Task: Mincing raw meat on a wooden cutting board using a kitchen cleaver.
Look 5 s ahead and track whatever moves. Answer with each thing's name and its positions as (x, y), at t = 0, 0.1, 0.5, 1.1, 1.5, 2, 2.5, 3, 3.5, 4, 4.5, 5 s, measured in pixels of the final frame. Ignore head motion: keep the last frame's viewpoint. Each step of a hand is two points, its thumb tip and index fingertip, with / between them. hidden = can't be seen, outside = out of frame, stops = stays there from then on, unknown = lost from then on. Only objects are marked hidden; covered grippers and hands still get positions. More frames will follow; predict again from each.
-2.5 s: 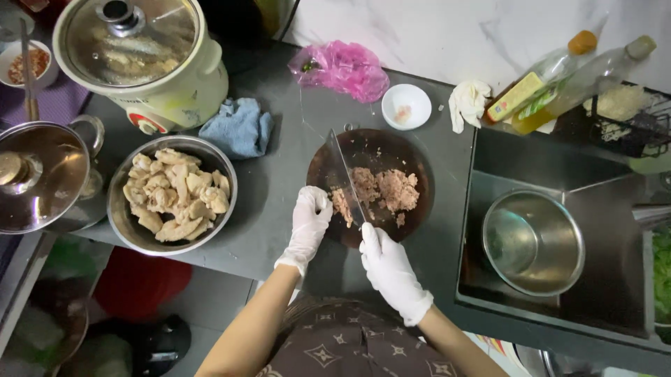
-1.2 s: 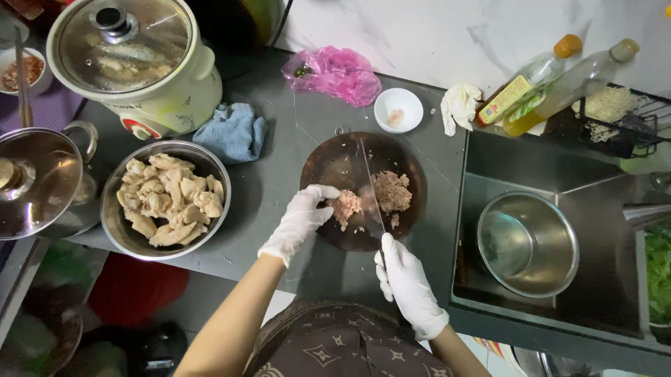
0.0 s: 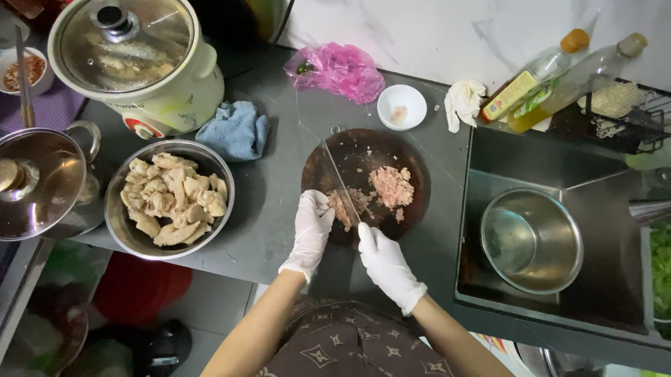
steel cleaver with dark handle: (344, 191) (348, 184) (363, 183) (358, 187) (353, 187) (361, 190) (379, 184) (354, 198) (390, 193) (415, 182) (394, 177) (387, 186)
left hand: (331, 208)/(325, 200) (333, 209)/(328, 203) (331, 208)/(325, 203) (331, 208)/(326, 202) (331, 208)/(327, 204) (330, 203)/(326, 199) (333, 206)/(329, 202) (329, 216)/(329, 195) (363, 210)/(359, 180) (358, 211)/(349, 180) (354, 219)/(343, 175) (338, 214)/(330, 172)
right hand: (367, 226)/(360, 250) (366, 223)/(361, 253) (378, 228)/(370, 251) (374, 222)/(371, 251) (371, 218)/(369, 252) (377, 224)/(374, 254) (389, 219)/(385, 248) (376, 242)/(380, 256) (409, 230)/(403, 258) (431, 228)/(410, 250) (409, 213)/(400, 242) (402, 230)/(395, 256)

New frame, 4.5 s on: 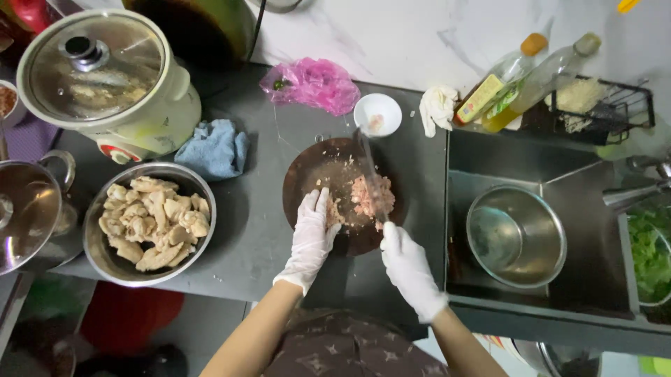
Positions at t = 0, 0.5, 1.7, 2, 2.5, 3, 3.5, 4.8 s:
steel cleaver with dark handle: (372, 185) (367, 195) (398, 198) (393, 182) (374, 200) (356, 206) (396, 195) (376, 202)
pile of minced pink meat: (372, 196) (372, 196) (377, 211) (363, 211) stops
pile of minced pink meat: (332, 212) (324, 205) stops
left hand: (340, 229)/(325, 187) (324, 225)/(312, 184) (368, 213)/(371, 188) (340, 242)/(346, 228) (346, 239)/(344, 245) (341, 236)/(332, 243) (342, 243)/(345, 244) (341, 237)/(341, 238)
right hand: (390, 219)/(383, 249) (384, 237)/(379, 264) (418, 229)/(403, 258) (413, 234)/(399, 258) (389, 242)/(382, 266) (374, 246)/(370, 270) (413, 236)/(402, 263) (400, 245)/(389, 274)

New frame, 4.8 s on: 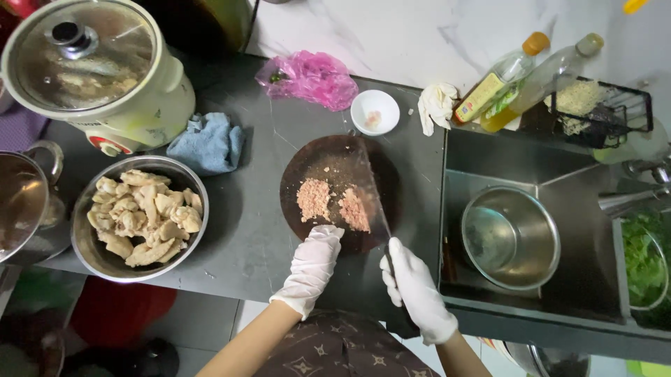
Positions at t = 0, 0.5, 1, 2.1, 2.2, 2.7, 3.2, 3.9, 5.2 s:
steel cleaver with dark handle: (373, 199) (408, 221) (366, 199) (362, 188) (368, 185) (375, 189) (414, 222) (404, 222) (387, 218)
pile of minced pink meat: (356, 209) (356, 209) (356, 209) (356, 209) (356, 209) (356, 209) (356, 209) (356, 209) (383, 208)
left hand: (337, 233)/(337, 235) (336, 238)/(339, 239) (335, 241)/(338, 236) (334, 243)/(339, 233) (335, 246)/(342, 232) (334, 249)/(341, 233) (337, 202)/(342, 201) (363, 163)/(373, 149) (374, 237)/(385, 179)
right hand: (397, 241)/(385, 270) (435, 258)/(408, 282) (390, 244)/(380, 274) (381, 221)/(375, 256) (385, 231)/(375, 257) (395, 226)/(386, 257) (441, 262)/(411, 286) (433, 257)/(406, 281) (402, 251)/(388, 275)

